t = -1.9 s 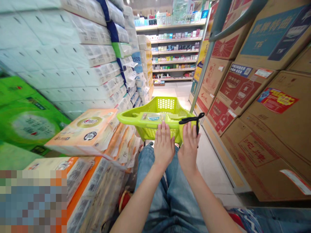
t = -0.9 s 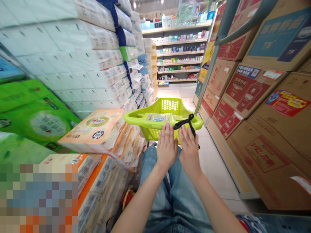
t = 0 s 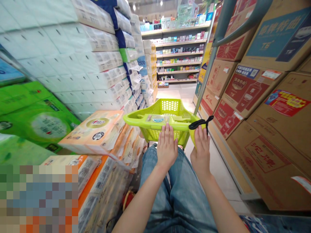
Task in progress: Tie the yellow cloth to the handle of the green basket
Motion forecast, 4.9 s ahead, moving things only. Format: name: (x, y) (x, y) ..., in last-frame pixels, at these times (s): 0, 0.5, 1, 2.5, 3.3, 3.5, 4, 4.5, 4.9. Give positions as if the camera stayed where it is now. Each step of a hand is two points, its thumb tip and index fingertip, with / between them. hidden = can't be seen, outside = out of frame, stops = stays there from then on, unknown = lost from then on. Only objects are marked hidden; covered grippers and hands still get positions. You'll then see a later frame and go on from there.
yellow cloth with black trim: (199, 129) (182, 128) (191, 128) (193, 129) (190, 128) (182, 128) (189, 127) (200, 126) (181, 127)
right hand: (196, 146)/(196, 129) (178, 144)/(177, 130) (184, 142)/(187, 126) (188, 144)/(191, 127) (184, 143)/(186, 126) (179, 144)/(176, 129) (183, 142)/(185, 125) (196, 143)/(198, 124) (178, 142)/(175, 127)

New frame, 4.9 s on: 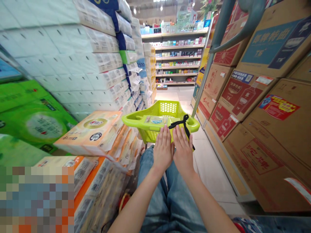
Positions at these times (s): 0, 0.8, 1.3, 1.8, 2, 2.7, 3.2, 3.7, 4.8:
yellow cloth with black trim: (179, 128) (180, 128) (197, 128) (197, 129) (198, 129) (195, 129) (195, 129) (180, 129) (193, 129)
right hand: (176, 144)/(173, 128) (176, 144)/(175, 129) (191, 143)/(194, 126) (195, 145)/(194, 128) (193, 145)/(196, 127) (191, 145)/(192, 126) (194, 146)/(193, 128) (177, 146)/(175, 130) (190, 145)/(190, 128)

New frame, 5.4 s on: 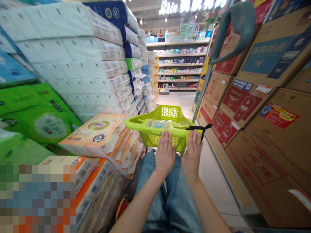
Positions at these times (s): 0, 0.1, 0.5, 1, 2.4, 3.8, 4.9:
yellow cloth with black trim: (194, 135) (184, 133) (197, 134) (191, 135) (196, 135) (199, 133) (181, 134)
right hand: (188, 148)/(191, 132) (179, 148)/(180, 133) (194, 149)/(196, 132) (190, 150)/(188, 134) (194, 151)/(193, 133) (196, 150)/(200, 129) (176, 148)/(177, 132)

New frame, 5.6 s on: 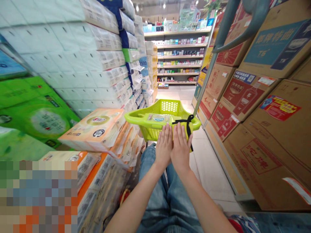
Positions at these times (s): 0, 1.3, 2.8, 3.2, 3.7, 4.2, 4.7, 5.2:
lime green shopping basket cart: (165, 120) (166, 121) (170, 114) (176, 118) (177, 124) (177, 118) (175, 123) (173, 126)
yellow cloth with black trim: (181, 126) (193, 128) (176, 115) (165, 119) (188, 127) (185, 120) (184, 126) (183, 129)
left hand: (171, 140)/(172, 127) (173, 140)/(171, 127) (165, 112)/(165, 118) (149, 109)/(150, 115) (132, 109)/(137, 116) (134, 104)/(139, 110) (126, 112)/(133, 118) (121, 115)/(129, 119)
right hand: (176, 141)/(177, 124) (184, 142)/(189, 125) (176, 123)/(168, 115) (175, 128)/(166, 118) (193, 133)/(187, 122) (189, 124)/(184, 118) (188, 130)/(182, 123) (188, 135)/(180, 125)

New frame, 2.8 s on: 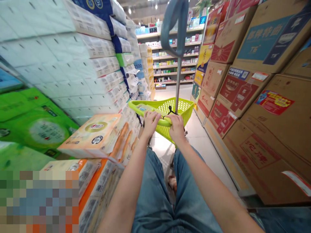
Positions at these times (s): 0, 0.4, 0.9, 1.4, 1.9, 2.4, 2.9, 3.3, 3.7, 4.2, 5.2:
lime green shopping basket cart: (166, 116) (172, 119) (174, 126) (174, 119) (172, 124) (170, 128) (166, 127) (166, 129) (162, 130) (163, 131) (161, 128)
yellow cloth with black trim: (172, 117) (162, 121) (185, 127) (182, 121) (181, 126) (180, 129) (163, 110) (129, 71) (126, 79) (139, 113) (127, 87)
left hand: (161, 114)/(161, 121) (145, 112)/(146, 118) (128, 114)/(133, 120) (130, 109)/(135, 114) (123, 117)/(130, 123) (117, 120)/(126, 124) (141, 146)/(156, 147) (135, 135)/(148, 131) (137, 134)/(149, 129) stops
right hand: (172, 125)/(164, 117) (172, 130)/(162, 120) (191, 133)/(183, 122) (186, 124)/(181, 118) (185, 130)/(180, 123) (186, 135)/(177, 125) unknown

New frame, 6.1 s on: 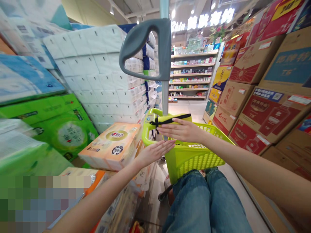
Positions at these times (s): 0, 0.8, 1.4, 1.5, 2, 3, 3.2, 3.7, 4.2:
yellow cloth with black trim: (170, 121) (173, 95) (172, 93) (173, 90) (172, 90) (170, 124) (170, 117) (170, 125) (172, 90)
right hand: (171, 134)/(159, 134) (171, 113)/(157, 109) (172, 111)/(158, 110) (171, 110)/(158, 107) (172, 111)/(158, 108) (171, 137)/(160, 138) (173, 129)/(161, 132) (171, 137)/(159, 140) (171, 110)/(160, 107)

